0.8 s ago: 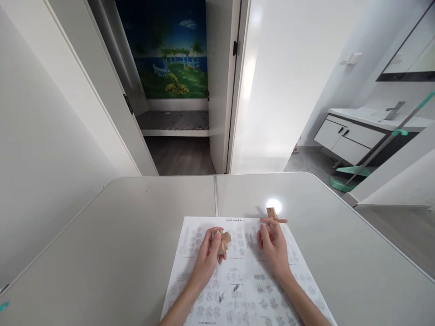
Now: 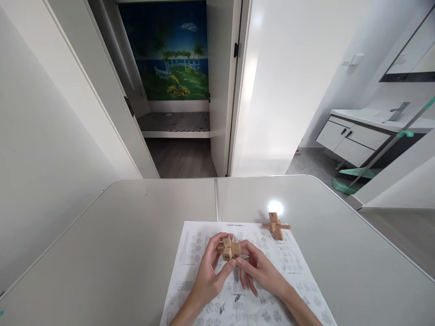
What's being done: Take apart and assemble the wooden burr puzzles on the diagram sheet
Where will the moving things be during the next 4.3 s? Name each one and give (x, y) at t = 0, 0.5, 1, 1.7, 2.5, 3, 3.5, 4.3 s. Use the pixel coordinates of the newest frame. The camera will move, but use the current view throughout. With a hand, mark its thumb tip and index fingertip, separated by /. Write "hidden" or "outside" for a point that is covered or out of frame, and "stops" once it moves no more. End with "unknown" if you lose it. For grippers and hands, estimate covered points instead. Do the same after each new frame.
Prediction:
light wooden burr puzzle: (229, 248) (233, 251) (235, 253) (237, 258) (235, 256) (233, 254) (233, 258) (235, 258)
left hand: (235, 261)/(228, 237) (236, 262)/(233, 239) (237, 266)/(232, 237) (235, 274)/(237, 242) (233, 269)/(233, 240) (240, 265)/(237, 240) (244, 275)/(237, 246) (246, 274)/(237, 246)
right hand: (236, 258)/(235, 257) (236, 259)/(235, 268) (238, 263)/(237, 273) (242, 270)/(237, 284) (239, 262)/(244, 289) (232, 263)/(235, 268) (233, 265)/(231, 270) (243, 251)/(243, 272)

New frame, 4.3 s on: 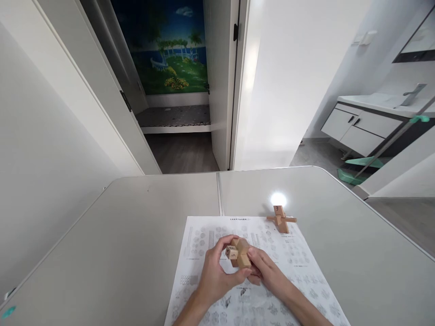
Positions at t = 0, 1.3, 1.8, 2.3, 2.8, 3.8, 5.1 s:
light wooden burr puzzle: (239, 254) (259, 268) (252, 253) (245, 247) (243, 247) (245, 251) (240, 238)
left hand: (251, 270)/(240, 241) (268, 295)/(273, 247) (265, 284)/(258, 233) (253, 265)/(243, 241) (252, 262)/(237, 245) (253, 273)/(245, 237) (238, 242)/(243, 230)
right hand: (247, 246)/(247, 267) (255, 251)/(253, 274) (253, 247)/(249, 260) (250, 242)/(247, 262) (248, 242)/(246, 261) (247, 241)/(245, 266) (244, 247)/(244, 260)

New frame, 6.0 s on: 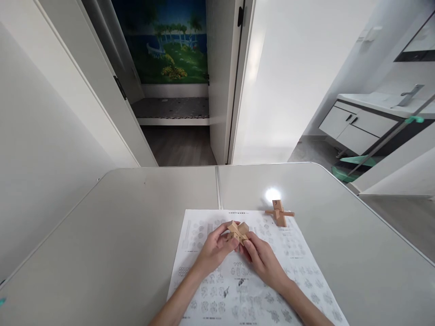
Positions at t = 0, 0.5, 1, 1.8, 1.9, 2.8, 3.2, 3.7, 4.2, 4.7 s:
left hand: (241, 239)/(244, 226) (231, 233)/(241, 226) (233, 228)/(233, 226) (236, 236)/(237, 221) (241, 245)/(239, 224) (245, 245)/(240, 232) (246, 245)/(239, 232) (245, 248)/(237, 225) (242, 241)/(235, 223) (230, 224)/(236, 241)
right hand: (245, 240)/(244, 254) (245, 236)/(244, 252) (250, 230)/(245, 235) (246, 240)/(239, 238) (246, 241)/(238, 240) (245, 239)/(239, 241) (245, 239)/(237, 238) (242, 241)/(236, 245) (240, 240)/(237, 244) (241, 235)/(239, 243)

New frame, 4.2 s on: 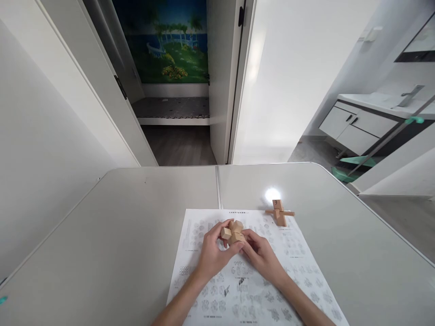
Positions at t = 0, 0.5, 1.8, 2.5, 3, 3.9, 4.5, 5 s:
light wooden burr puzzle: (234, 233) (237, 230) (237, 230) (236, 233) (237, 234) (236, 235) (235, 236) (234, 244)
left hand: (242, 240)/(236, 222) (231, 223)/(236, 241) (236, 238)/(227, 232) (235, 239)/(229, 247) (234, 241)/(230, 247) (233, 242)/(227, 245) (230, 242)/(224, 248) (241, 258)/(240, 246)
right hand: (241, 239)/(238, 244) (241, 235)/(240, 242) (242, 237)/(247, 250) (241, 238)/(250, 251) (240, 241)/(250, 253) (239, 241)/(250, 253) (239, 242)/(248, 254) (242, 252)/(244, 265)

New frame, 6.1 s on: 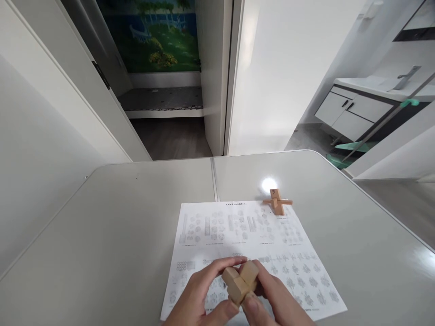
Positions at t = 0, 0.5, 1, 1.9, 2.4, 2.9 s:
light wooden burr puzzle: (239, 283) (236, 302) (230, 302) (242, 323) stops
right hand: (241, 297)/(233, 276) outside/(235, 283) (246, 323)/(239, 298) outside outside outside

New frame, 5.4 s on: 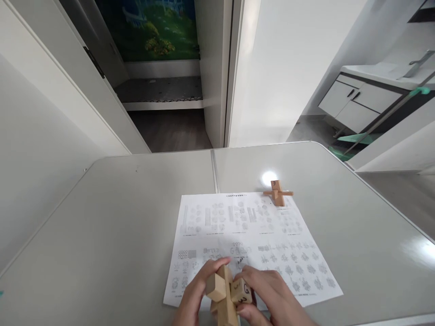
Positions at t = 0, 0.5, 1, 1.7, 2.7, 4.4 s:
light wooden burr puzzle: (227, 294) (218, 289) (229, 272) (235, 271) (237, 265) (231, 281)
left hand: (223, 306)/(224, 268) (196, 270)/(227, 275) (221, 276)/(224, 263) (227, 267)/(227, 275) (233, 256)/(228, 269) unknown
right hand: (239, 311)/(237, 303) (238, 307)/(230, 286) (238, 273)/(239, 282) (236, 283)/(246, 293) (240, 275)/(254, 285) (237, 292)/(241, 306)

